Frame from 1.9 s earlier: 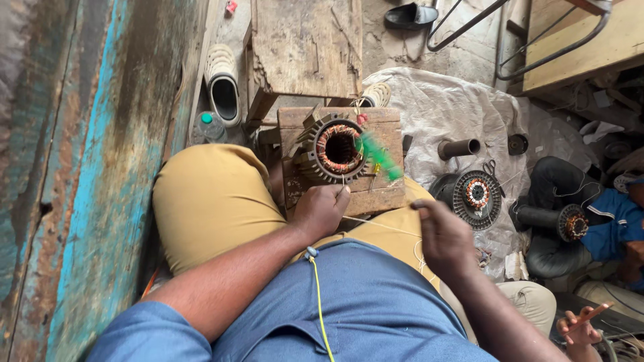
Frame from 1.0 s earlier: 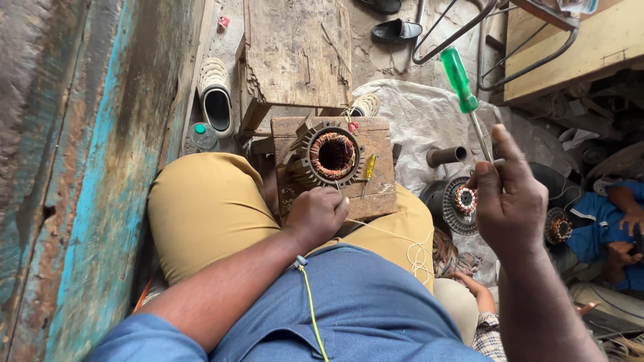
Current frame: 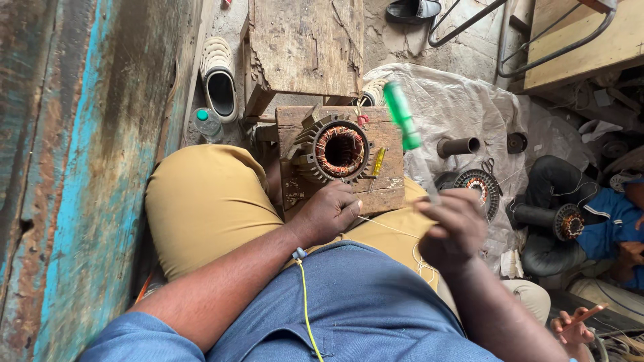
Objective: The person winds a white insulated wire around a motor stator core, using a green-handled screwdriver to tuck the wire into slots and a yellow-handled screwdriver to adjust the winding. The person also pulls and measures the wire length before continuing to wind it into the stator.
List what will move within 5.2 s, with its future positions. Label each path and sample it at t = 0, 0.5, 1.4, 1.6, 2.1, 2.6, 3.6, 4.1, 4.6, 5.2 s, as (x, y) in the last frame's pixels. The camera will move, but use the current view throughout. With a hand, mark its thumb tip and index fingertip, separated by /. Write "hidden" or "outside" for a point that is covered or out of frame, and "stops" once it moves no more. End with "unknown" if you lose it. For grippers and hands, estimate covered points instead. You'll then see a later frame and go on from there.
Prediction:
green-handled screwdriver: (413, 147) (364, 178) (446, 125) (382, 171) (428, 172) (387, 184) (409, 190) (385, 180) (397, 169) (393, 165)
right hand: (426, 225)/(421, 203) (389, 204)/(387, 200) (453, 201)/(452, 186) (419, 196)/(404, 184) (426, 217)/(419, 208) (413, 200)/(413, 195) (419, 198)/(417, 192) (416, 195)/(415, 189) (422, 190)/(421, 181) (430, 186)/(425, 174)

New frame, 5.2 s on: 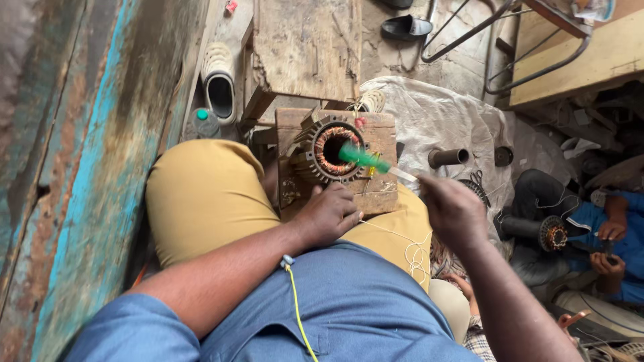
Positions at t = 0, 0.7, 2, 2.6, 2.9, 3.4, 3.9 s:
green-handled screwdriver: (387, 168) (358, 175) (369, 160) (362, 166) (369, 172) (416, 190) (389, 209)
long white cord: (394, 233) (389, 231) (394, 233) (393, 232) (392, 233) (397, 238) (364, 240)
left hand: (359, 219)/(352, 220) (360, 214)/(353, 216) (361, 214)/(354, 215) (361, 213)/(354, 214) (362, 213)/(354, 215) (361, 216)/(353, 215) (356, 232)/(348, 228)
right hand: (423, 188)/(418, 177) (389, 197)/(381, 186) (405, 175)/(393, 166) (398, 174)/(387, 168) (410, 180)/(397, 174) (451, 212)/(437, 202) (384, 236)/(385, 223)

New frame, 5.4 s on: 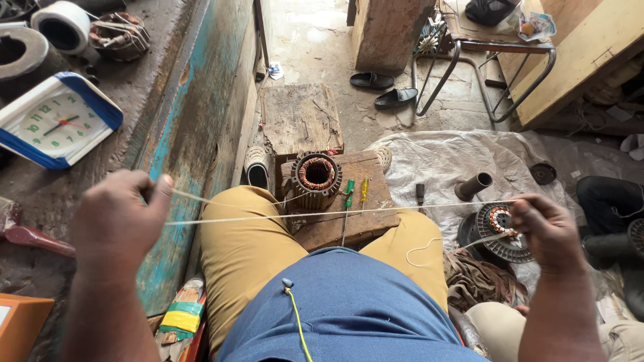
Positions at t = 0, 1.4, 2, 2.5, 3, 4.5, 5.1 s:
long white cord: (332, 212) (382, 244) (417, 219) (317, 242) (324, 214) (280, 216) (256, 227)
left hand: (167, 180)/(151, 194) (206, 226)/(202, 221) (332, 258)/(341, 221) (154, 217)/(151, 215) (133, 207)/(130, 216) (142, 228)/(135, 224) (149, 231)/(142, 222)

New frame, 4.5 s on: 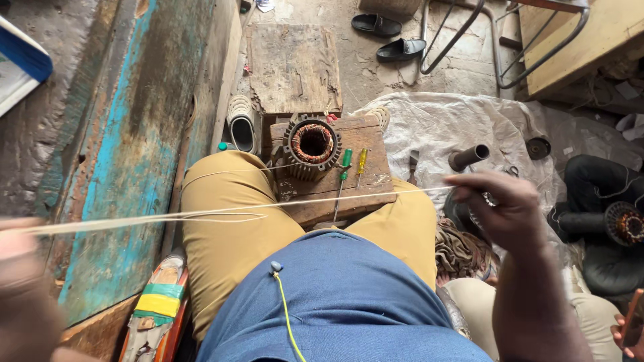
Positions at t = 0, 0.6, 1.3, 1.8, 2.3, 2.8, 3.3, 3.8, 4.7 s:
long white cord: (262, 206) (232, 215) (202, 217) (261, 151) (249, 155) (251, 160) (251, 208) (207, 218) (206, 215)
left hand: (81, 216)/(74, 209) (96, 216)/(88, 203) (326, 219)/(325, 209) (15, 146)/(25, 145) outside (4, 179)/(2, 176) (62, 185)/(54, 166) (346, 232)/(347, 223) (350, 218)/(344, 218)
right hand: (460, 189)/(449, 175) (474, 180)/(470, 172) (363, 226)/(358, 217) (490, 184)/(489, 176) (507, 176)/(508, 172) (512, 170)/(511, 161) (536, 161)/(536, 152) (375, 237)/(364, 224) (372, 225)/(379, 219)

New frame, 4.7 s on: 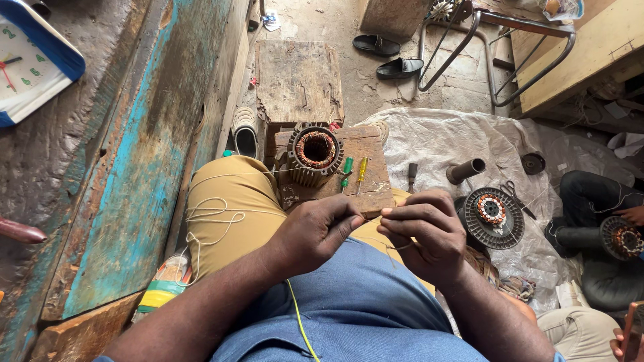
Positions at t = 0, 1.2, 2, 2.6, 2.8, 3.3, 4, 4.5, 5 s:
long white cord: (219, 214) (212, 220) (212, 220) (216, 217) (215, 217) (216, 220) (219, 227) (229, 215) (286, 195)
thin copper wire needle: (373, 211) (399, 221) (331, 220) (426, 250) (428, 249) (425, 254) (423, 253) (408, 214) (405, 176)
left hand: (357, 222)/(351, 222) (329, 200)/(323, 198) (349, 179)/(344, 179) (366, 215)/(364, 210) (365, 218)/(366, 213) (362, 217)/(356, 216) (348, 196)/(345, 198) (333, 190)/(333, 188) (321, 144)/(307, 129)
right hand: (378, 229)/(386, 223) (413, 242)/(424, 232) (386, 206)/(394, 175) (383, 209)/(387, 200) (384, 209)/(389, 202) (382, 213)/(387, 207) (381, 207)/(382, 202) (369, 190)/(371, 185) (370, 166)/(375, 159)

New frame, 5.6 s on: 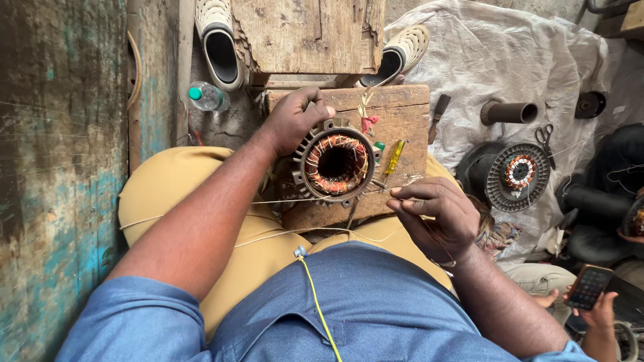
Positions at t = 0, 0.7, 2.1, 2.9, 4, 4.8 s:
finned motor stator with copper windings: (335, 162) (346, 178) (346, 179) (343, 179) (329, 154) (332, 151)
long white cord: (277, 234) (270, 215) (272, 215) (270, 215) (269, 227) (288, 223)
thin copper wire needle: (435, 236) (421, 238) (408, 231) (399, 227) (373, 187) (352, 198)
left hand: (332, 109)/(319, 116) (352, 159)/(338, 144) (354, 161)/(343, 147) (353, 152)/(340, 142) (339, 90)/(321, 98) (331, 79)/(327, 74)
right hand: (391, 201)/(412, 207) (381, 212)/(400, 212) (369, 207)/(386, 206) (362, 206)/(375, 204) (354, 166)/(339, 157) (349, 177)/(340, 163)

